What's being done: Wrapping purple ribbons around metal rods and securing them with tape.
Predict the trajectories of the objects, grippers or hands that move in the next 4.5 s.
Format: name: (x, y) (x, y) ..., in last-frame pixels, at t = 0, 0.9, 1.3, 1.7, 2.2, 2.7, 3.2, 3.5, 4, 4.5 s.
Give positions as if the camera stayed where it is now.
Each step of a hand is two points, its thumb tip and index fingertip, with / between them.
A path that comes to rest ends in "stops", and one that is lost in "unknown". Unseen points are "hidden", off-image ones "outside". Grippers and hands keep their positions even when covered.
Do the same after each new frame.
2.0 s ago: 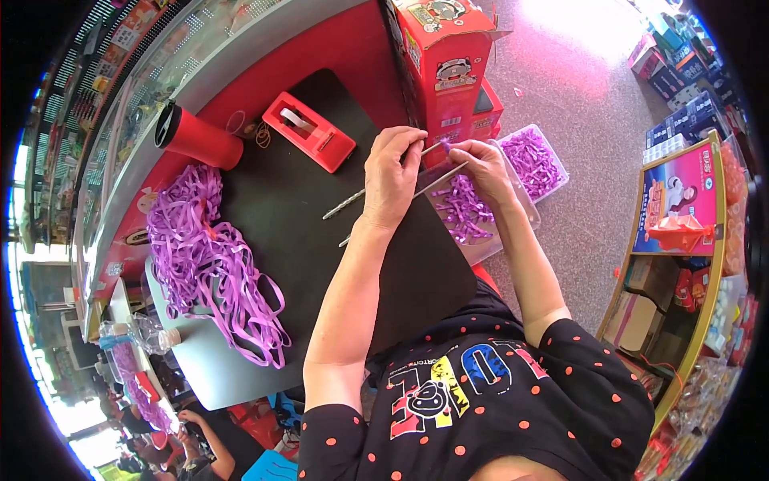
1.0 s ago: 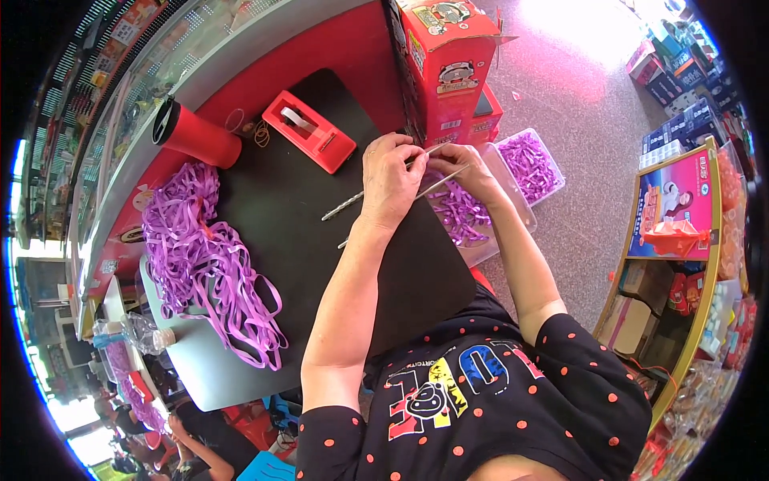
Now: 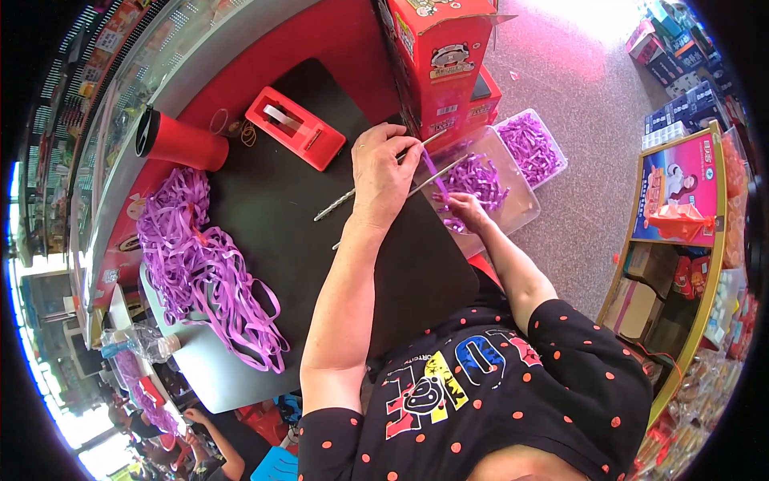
purple ribbon loop: (434, 173) (461, 207) (479, 227) (475, 226) (499, 241) (394, 97) (440, 149) (445, 164) (466, 195) (421, 130)
left hand: (422, 147)/(418, 140) (420, 142)/(415, 136) (418, 139)/(416, 135) (420, 139)/(416, 133) (429, 145)/(420, 136) (424, 151)/(422, 138) (418, 153)/(420, 140) (417, 156)/(418, 145) (418, 150)/(422, 137) (415, 151)/(404, 126)
right hand: (447, 198)/(441, 195) (492, 276)/(492, 267) (513, 312)/(517, 305) (518, 310)/(520, 294) (591, 350)/(581, 312) (348, 3)/outside (393, 86)/(381, 87) (471, 196)/(460, 185) (532, 242)/(515, 223) (447, 59)/(413, 42)

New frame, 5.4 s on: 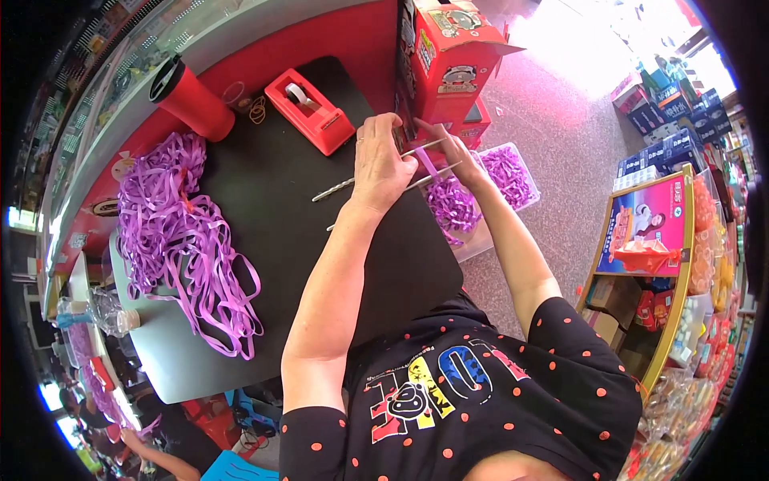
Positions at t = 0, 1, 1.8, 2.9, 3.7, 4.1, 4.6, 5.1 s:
purple ribbon loop: (427, 162) (419, 137) (417, 137) (428, 164) (429, 164) (432, 163) (436, 161) (434, 157)
left hand: (407, 156)/(399, 122) (408, 158)/(401, 122) (407, 158)/(402, 129) (408, 159)/(411, 133) (460, 196)/(477, 206) (431, 174)/(458, 167) stops
right hand: (439, 126)/(421, 121) (438, 82)/(412, 72) (445, 72)/(413, 68) (465, 171)/(446, 161) (473, 152)/(455, 150) (473, 151)/(457, 152) (333, 86)/(339, 91) (331, 81)/(342, 86)

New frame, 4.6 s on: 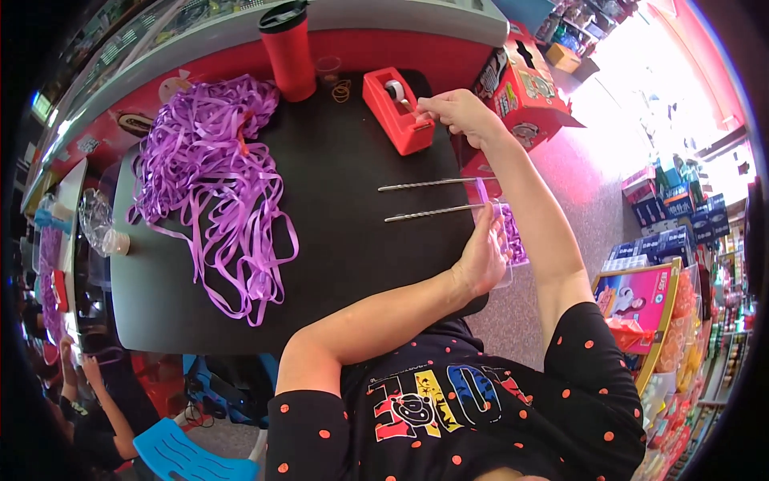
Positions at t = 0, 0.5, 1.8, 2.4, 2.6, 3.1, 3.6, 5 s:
small piece of clear tape: (411, 107) (420, 94) (492, 200) (506, 232) (501, 224) (493, 197) (477, 193) (477, 199)
left hand: (483, 201)/(493, 207) (485, 197)/(490, 206) (495, 207)/(496, 205) (505, 230)/(485, 202) (506, 232)/(482, 201) (507, 226)/(489, 204) (507, 227)/(491, 206) (503, 241)/(488, 207)
right hand: (424, 97)/(423, 104) (426, 92)/(432, 100) (495, 187)/(491, 191) (511, 238)/(504, 235) (522, 229)/(514, 224) (504, 199)/(502, 200) (478, 195)/(484, 193) (481, 192)/(474, 195)

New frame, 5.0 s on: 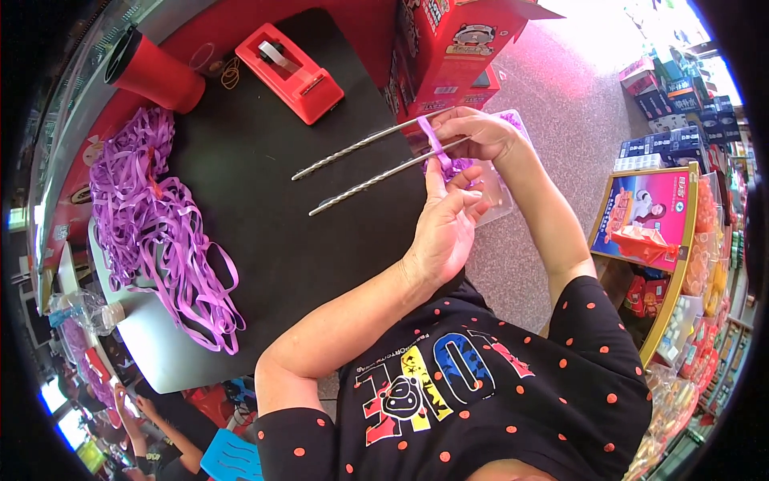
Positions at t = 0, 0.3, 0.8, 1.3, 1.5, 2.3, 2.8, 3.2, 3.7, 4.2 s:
left hand: (473, 195)/(449, 149) (473, 198)/(447, 144) (472, 198)/(448, 145) (464, 196)/(450, 147) (463, 197)/(451, 149) (467, 195)/(444, 149) (465, 192)/(448, 150) (464, 193)/(450, 149) (466, 193)/(451, 147) (492, 197)/(494, 184)
right hand: (437, 130)/(430, 135) (442, 126)/(439, 134) (456, 113)/(456, 129) (430, 135)/(425, 140) (420, 143)/(411, 147) (455, 141)/(435, 131) (456, 136)/(441, 124) (457, 140)/(446, 131) (462, 132)/(453, 124) (440, 108)/(440, 94)

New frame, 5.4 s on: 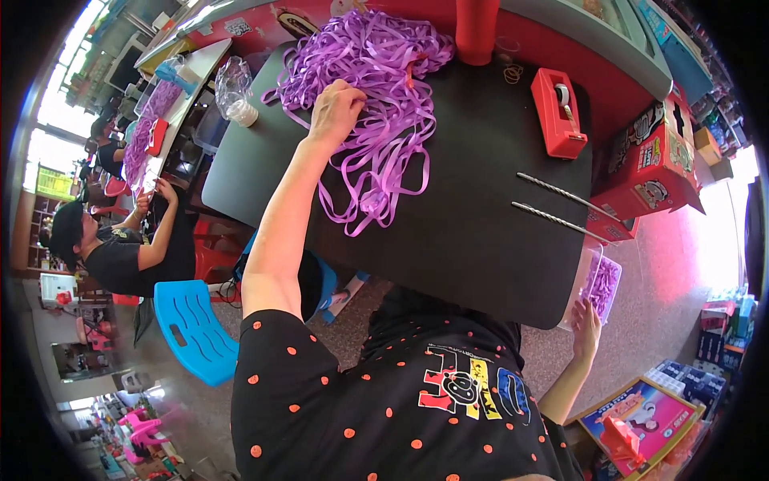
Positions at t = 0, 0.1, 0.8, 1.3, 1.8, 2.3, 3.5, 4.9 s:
purple ribbon loop: (358, 101) (352, 103) (622, 286) (639, 255) (594, 221) (597, 218) (584, 213) (558, 242)
left hand: (360, 103)/(360, 97) (351, 99)/(350, 92) (644, 232)/(654, 222) (662, 241)/(664, 243) (607, 209)/(604, 210) (608, 198)/(608, 192) (592, 209)/(591, 204) (594, 209)/(591, 205)
right hand: (591, 303)/(584, 297) (588, 316)/(584, 309) (681, 285)/(663, 236) (658, 260)/(653, 256) (609, 221)/(599, 220) (603, 222)/(593, 218) (580, 220)/(579, 212) (524, 285)/(526, 280)

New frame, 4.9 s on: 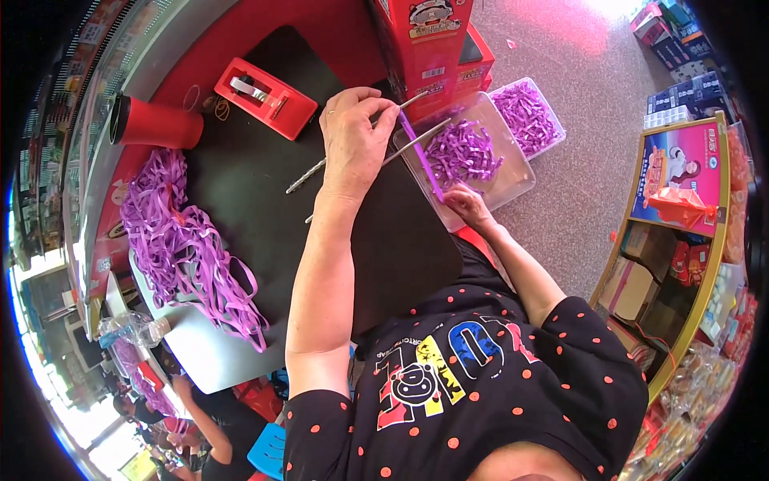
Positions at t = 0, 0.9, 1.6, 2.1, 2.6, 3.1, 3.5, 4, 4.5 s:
purple ribbon loop: (419, 154) (451, 197) (356, 50) (400, 105) (437, 153) (412, 136) (397, 98) (412, 129) (411, 127)
left hand: (394, 110)/(391, 108) (392, 104)/(389, 101) (394, 109)/(392, 108) (387, 123)/(387, 114) (391, 120)/(394, 109) (392, 119)/(395, 108) (389, 116)/(372, 90) (387, 102)/(372, 86) (445, 157)/(475, 166)
right hand: (446, 202)/(444, 196) (498, 288)/(499, 271) outside (363, 48)/(358, 46) (501, 191)/(483, 179) (531, 137)/(474, 100) (402, 23)/(381, 24) (458, 136)/(438, 139) (449, 119)/(437, 123)

